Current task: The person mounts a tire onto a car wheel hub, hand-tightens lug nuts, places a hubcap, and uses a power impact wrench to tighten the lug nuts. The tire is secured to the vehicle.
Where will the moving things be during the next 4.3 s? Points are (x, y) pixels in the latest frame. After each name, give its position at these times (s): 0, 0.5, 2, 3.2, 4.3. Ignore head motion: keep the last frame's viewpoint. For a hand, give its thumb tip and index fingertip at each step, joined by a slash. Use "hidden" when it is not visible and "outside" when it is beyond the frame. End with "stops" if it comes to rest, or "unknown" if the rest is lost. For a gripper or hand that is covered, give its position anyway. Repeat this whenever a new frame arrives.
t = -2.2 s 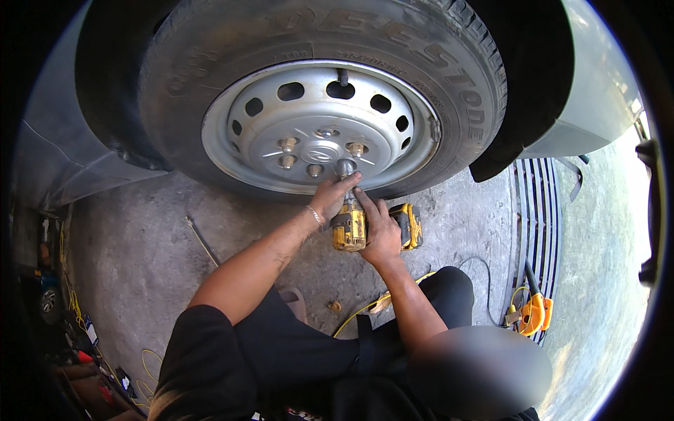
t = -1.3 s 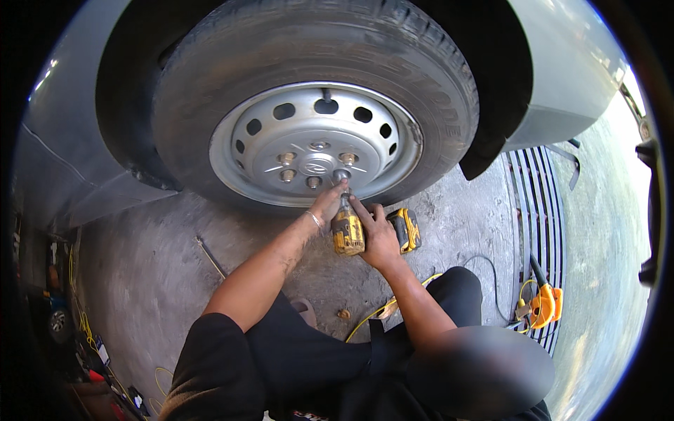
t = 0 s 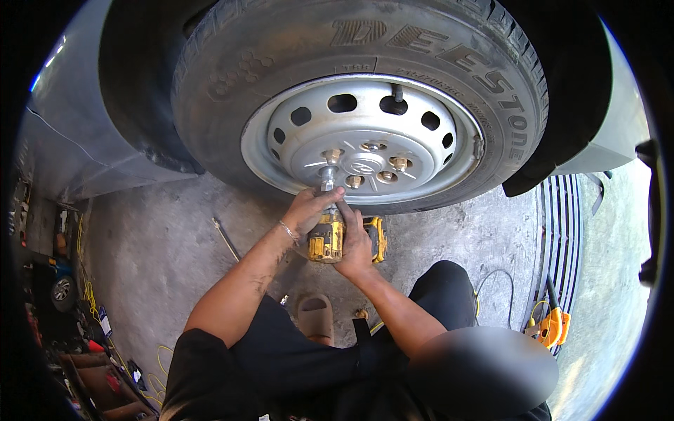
yellow and black cordless impact wrench: (327, 234) (327, 234) (357, 246) (353, 237) (404, 247)
left hand: (342, 190)/(339, 198) (334, 182)/(342, 191) (360, 197)/(363, 209) (362, 187)/(355, 197) (401, 192)/(403, 201)
right hand: (321, 246)/(343, 199) (328, 246)/(340, 198) (364, 254)/(362, 217) (360, 246)/(359, 206) (388, 254)/(423, 216)

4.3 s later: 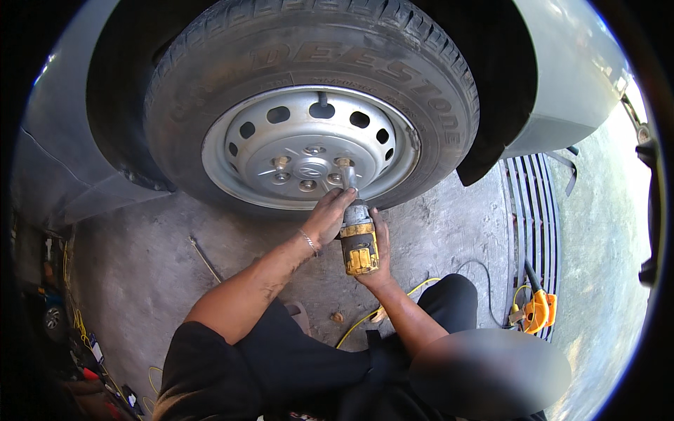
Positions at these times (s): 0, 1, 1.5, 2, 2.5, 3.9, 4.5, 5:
yellow and black cordless impact wrench: (359, 242) (347, 236) (348, 232) (347, 231) (348, 230) (348, 228) (348, 226) (352, 222)
left hand: (350, 191)/(355, 200) (354, 196)/(356, 200) (352, 193)/(357, 195) (350, 191)/(356, 195) (352, 188)/(355, 193) (348, 187)/(354, 188) (352, 182)/(356, 187) (344, 212)/(350, 219)
right hand: (344, 250)/(373, 210) (333, 243)/(360, 202) (334, 239)/(361, 197) (335, 237)/(361, 196) (336, 235)/(362, 194) (337, 232)/(361, 188) (333, 230)/(364, 189) (332, 231)/(367, 190)

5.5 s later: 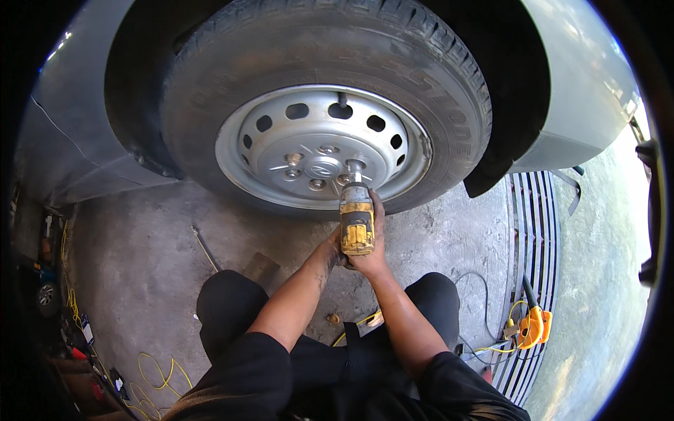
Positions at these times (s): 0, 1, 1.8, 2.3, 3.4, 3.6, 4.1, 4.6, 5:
yellow and black cordless impact wrench: (357, 222) (355, 221) (351, 220) (352, 221) (297, 232) (299, 229) (288, 221) (284, 219) (285, 216)
left hand: (359, 209)/(373, 218) (355, 207)/(367, 217) (350, 217)/(362, 227) (349, 221)/(361, 231) (290, 175)/(306, 191) (301, 167)/(310, 183) (304, 167)/(308, 180) (289, 160)/(300, 172) (286, 157)/(301, 169)
right hand: (335, 234)/(378, 192) (334, 234)/(371, 192) (331, 237)/(369, 191) (333, 235)/(370, 193) (282, 250)/(314, 197) (278, 244)/(310, 202) (274, 234)/(305, 186) (280, 238)/(299, 184) (296, 238)/(299, 182)

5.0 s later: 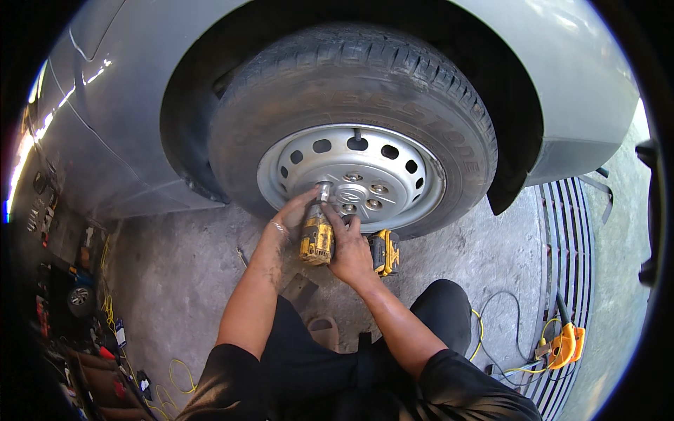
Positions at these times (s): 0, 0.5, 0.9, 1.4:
yellow and black cordless impact wrench: (318, 236) (317, 235) (315, 236) (272, 295)
left hand: (318, 185)/(332, 195) (321, 185)/(335, 198) (317, 190)/(329, 202) (258, 242)/(261, 248)
right hand: (328, 256)/(329, 206) (326, 253)/(326, 207) (332, 250)/(320, 210) (288, 310)/(269, 264)

